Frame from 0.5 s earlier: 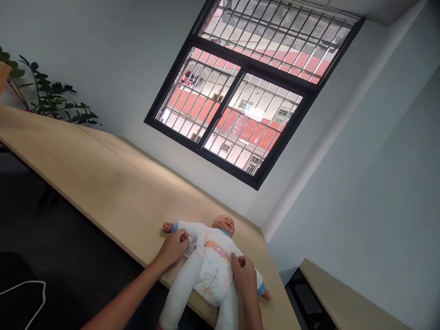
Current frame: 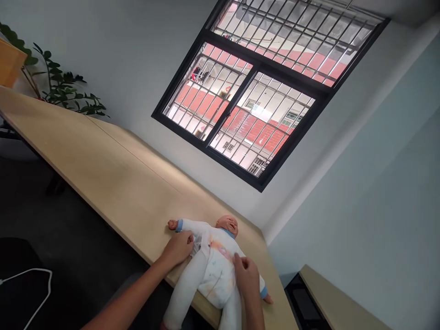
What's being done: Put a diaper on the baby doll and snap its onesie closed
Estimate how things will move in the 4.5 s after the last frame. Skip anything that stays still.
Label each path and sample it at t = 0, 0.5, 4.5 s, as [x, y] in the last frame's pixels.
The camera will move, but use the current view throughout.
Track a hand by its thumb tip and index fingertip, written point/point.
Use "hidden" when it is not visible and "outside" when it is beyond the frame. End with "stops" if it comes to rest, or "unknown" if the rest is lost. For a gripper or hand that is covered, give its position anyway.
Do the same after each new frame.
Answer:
white diaper with orange print: [218, 273] [216, 274] outside
left hand: [190, 242]/[192, 245] [206, 248]/[202, 249] outside

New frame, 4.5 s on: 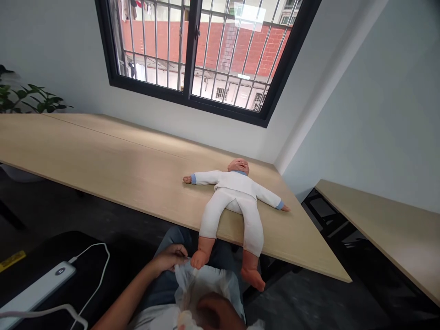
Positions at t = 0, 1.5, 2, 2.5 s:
white diaper with orange print: [199, 295] [188, 284] [216, 289] [296, 298]
left hand: [188, 260]/[187, 257] [182, 263]/[183, 250] [193, 275]/[203, 256] [202, 235]/[204, 232]

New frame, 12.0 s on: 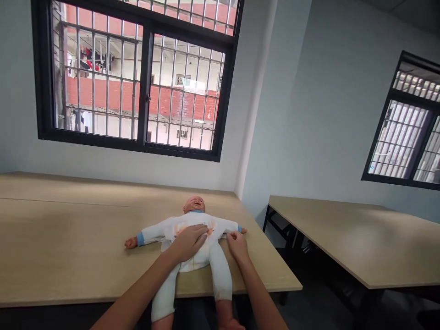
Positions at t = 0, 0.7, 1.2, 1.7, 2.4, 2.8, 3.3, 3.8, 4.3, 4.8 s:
left hand: [206, 236]/[212, 232] [204, 234]/[210, 230] [203, 235]/[210, 232] [203, 235]/[209, 232] [203, 235]/[210, 232] [207, 233]/[212, 230] [217, 237]/[218, 239] [219, 237]/[217, 235] stops

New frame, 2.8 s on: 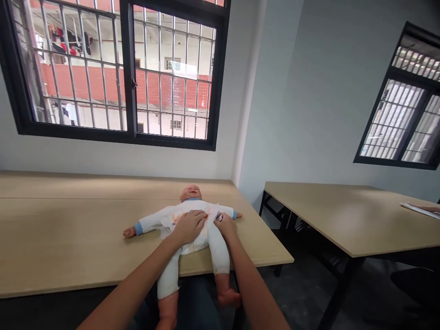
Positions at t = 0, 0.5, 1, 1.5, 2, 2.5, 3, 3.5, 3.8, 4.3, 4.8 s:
left hand: [205, 219]/[210, 216] [215, 222]/[216, 224] [216, 221]/[215, 221] stops

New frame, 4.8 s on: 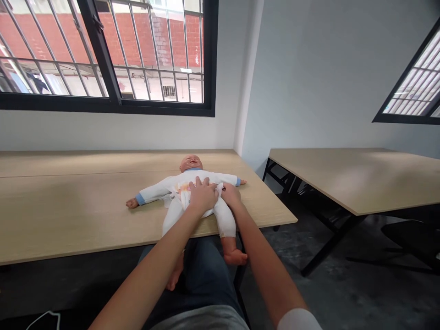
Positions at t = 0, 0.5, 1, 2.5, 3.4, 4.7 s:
left hand: [217, 190]/[216, 188] [217, 190]/[217, 187] [217, 190]/[217, 188] [213, 190]/[215, 187] [214, 182]/[218, 181] [212, 187]/[214, 184]
right hand: [221, 189]/[221, 192] [222, 190]/[221, 193] [221, 189]/[221, 192] [224, 185]/[220, 190] [223, 187]/[220, 191] [215, 184]/[213, 187]

